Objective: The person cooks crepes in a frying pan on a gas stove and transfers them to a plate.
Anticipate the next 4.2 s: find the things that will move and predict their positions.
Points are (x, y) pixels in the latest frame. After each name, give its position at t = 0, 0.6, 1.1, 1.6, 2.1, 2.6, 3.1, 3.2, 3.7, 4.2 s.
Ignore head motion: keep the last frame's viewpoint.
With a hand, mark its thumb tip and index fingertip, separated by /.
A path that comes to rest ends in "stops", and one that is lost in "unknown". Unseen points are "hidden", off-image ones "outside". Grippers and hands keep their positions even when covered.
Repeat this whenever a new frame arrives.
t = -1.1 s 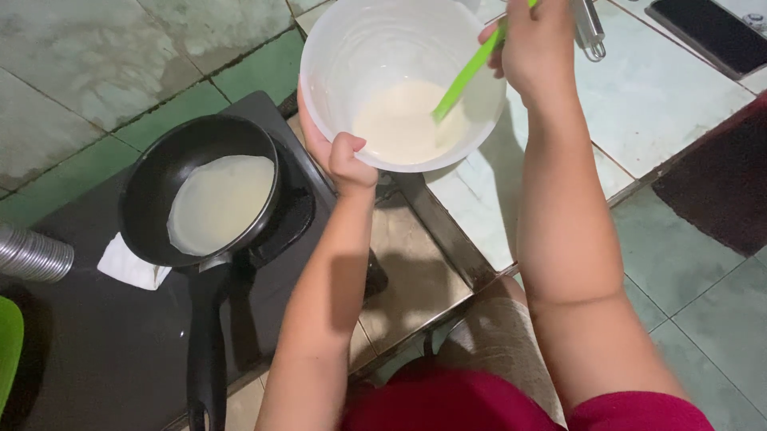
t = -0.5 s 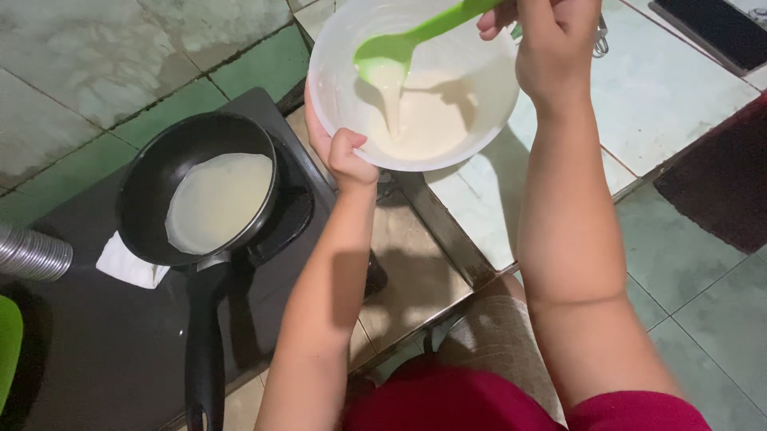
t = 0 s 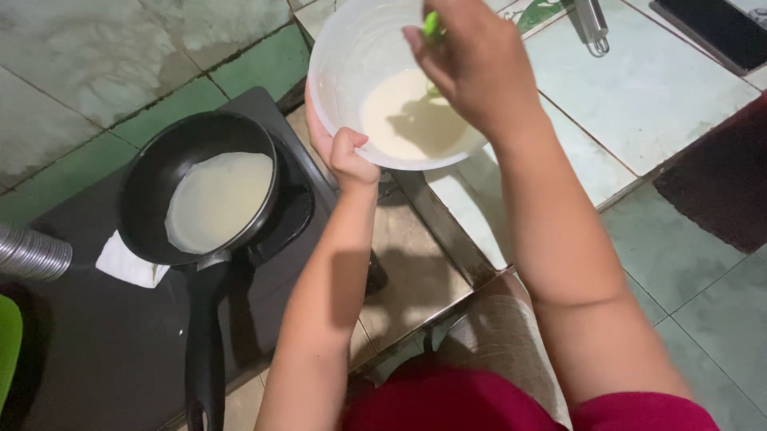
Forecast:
white plastic mixing bowl: (410, 77) (419, 79) (418, 80) (423, 81) (421, 83) (426, 83) (425, 85) (426, 85) (424, 83) (416, 79)
green plastic ladle: (431, 34) (399, 57) (441, 42) (399, 52) (424, 68) (413, 54) (445, 68) (458, 55) (475, 40) (471, 67)
left hand: (355, 134)/(321, 69) (358, 135)/(327, 66) (358, 134)/(327, 65) (361, 134)/(333, 64) (357, 133)/(332, 64) (358, 132)/(334, 62) (356, 132)/(336, 61) (356, 132)/(335, 61) (356, 132)/(332, 60) (356, 133)/(325, 58)
right hand: (419, 31)/(436, 20) (396, 60)/(404, 42) (444, 20)/(451, 12) (402, 53)/(412, 33) (444, 41)/(452, 29) (418, 41)/(424, 22) (460, 34)/(469, 31) (473, 16)/(474, 19) outside/(494, 9) outside/(510, 2)

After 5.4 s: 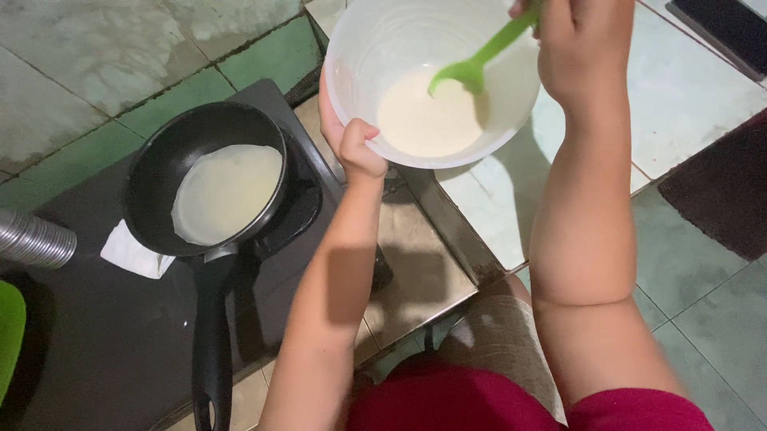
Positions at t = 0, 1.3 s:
white plastic mixing bowl: (431, 73) (450, 72)
green plastic ladle: (501, 42) (548, 33)
left hand: (367, 126)/(336, 53) (377, 105)/(353, 62)

